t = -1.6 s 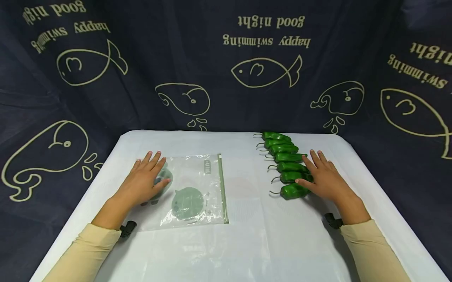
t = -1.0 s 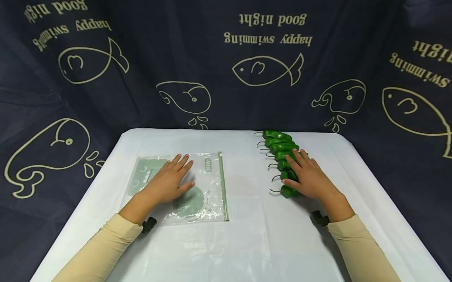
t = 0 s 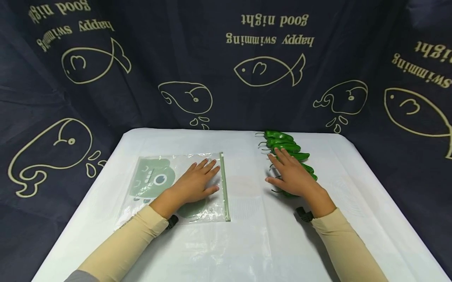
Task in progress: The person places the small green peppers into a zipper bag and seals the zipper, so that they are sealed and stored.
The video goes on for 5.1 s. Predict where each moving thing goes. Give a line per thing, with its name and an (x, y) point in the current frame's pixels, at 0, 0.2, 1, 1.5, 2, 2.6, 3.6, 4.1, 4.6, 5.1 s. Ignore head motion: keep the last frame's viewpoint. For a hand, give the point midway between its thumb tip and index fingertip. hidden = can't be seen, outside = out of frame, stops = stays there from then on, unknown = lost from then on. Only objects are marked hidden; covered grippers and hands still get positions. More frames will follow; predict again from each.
left hand: (219, 178) (223, 180) (230, 185) (228, 187) (223, 190) (225, 191) (224, 191) (224, 192) (224, 194) (225, 187)

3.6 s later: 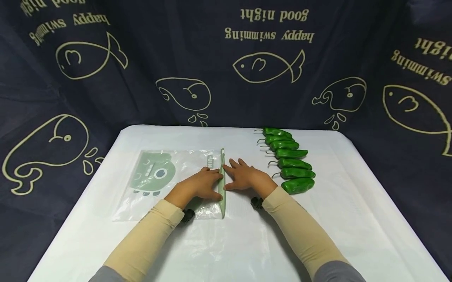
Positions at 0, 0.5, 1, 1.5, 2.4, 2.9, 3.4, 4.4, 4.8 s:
left hand: (223, 188) (222, 189) (223, 192) (223, 184) (214, 176) (208, 173) (203, 172) (206, 174) (207, 175)

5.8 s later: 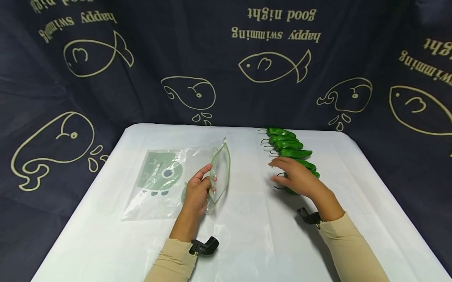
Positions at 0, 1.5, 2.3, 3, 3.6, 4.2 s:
small green pepper: hidden (300, 187) (297, 188) (291, 184) (280, 181) (264, 179)
right hand: (272, 173) (303, 188) (299, 189) (292, 186) (281, 185) (264, 182)

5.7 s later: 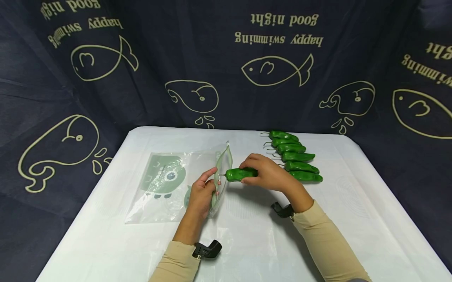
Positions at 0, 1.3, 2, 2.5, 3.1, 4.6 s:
small green pepper: (242, 175) (231, 184) (228, 192) (226, 196) (224, 199) (224, 202)
right hand: (241, 178) (229, 187) (225, 196) (229, 196) (228, 197) (293, 178)

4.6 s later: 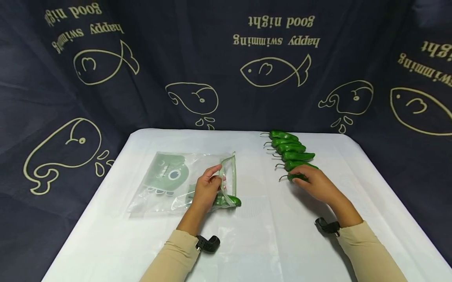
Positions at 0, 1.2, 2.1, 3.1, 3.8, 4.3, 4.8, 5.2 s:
small green pepper: (301, 176) (303, 176) (300, 176) (296, 174) (289, 175) (280, 177) (270, 179) (263, 180)
right hand: (293, 177) (307, 177) (304, 178) (302, 176) (293, 176) (284, 179) (275, 181) (268, 182)

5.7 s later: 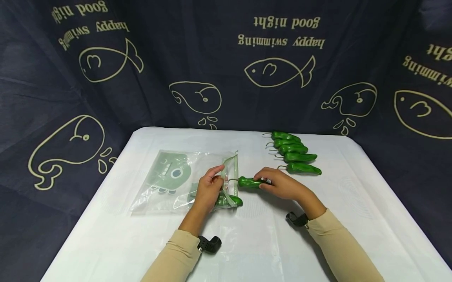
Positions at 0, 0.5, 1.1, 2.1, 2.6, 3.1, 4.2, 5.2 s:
small green pepper: (254, 183) (243, 187) (236, 189) (234, 190) (233, 191) (232, 190) (226, 190) (225, 190)
right hand: (257, 184) (246, 188) (238, 189) (240, 190) (239, 190) (238, 190) stops

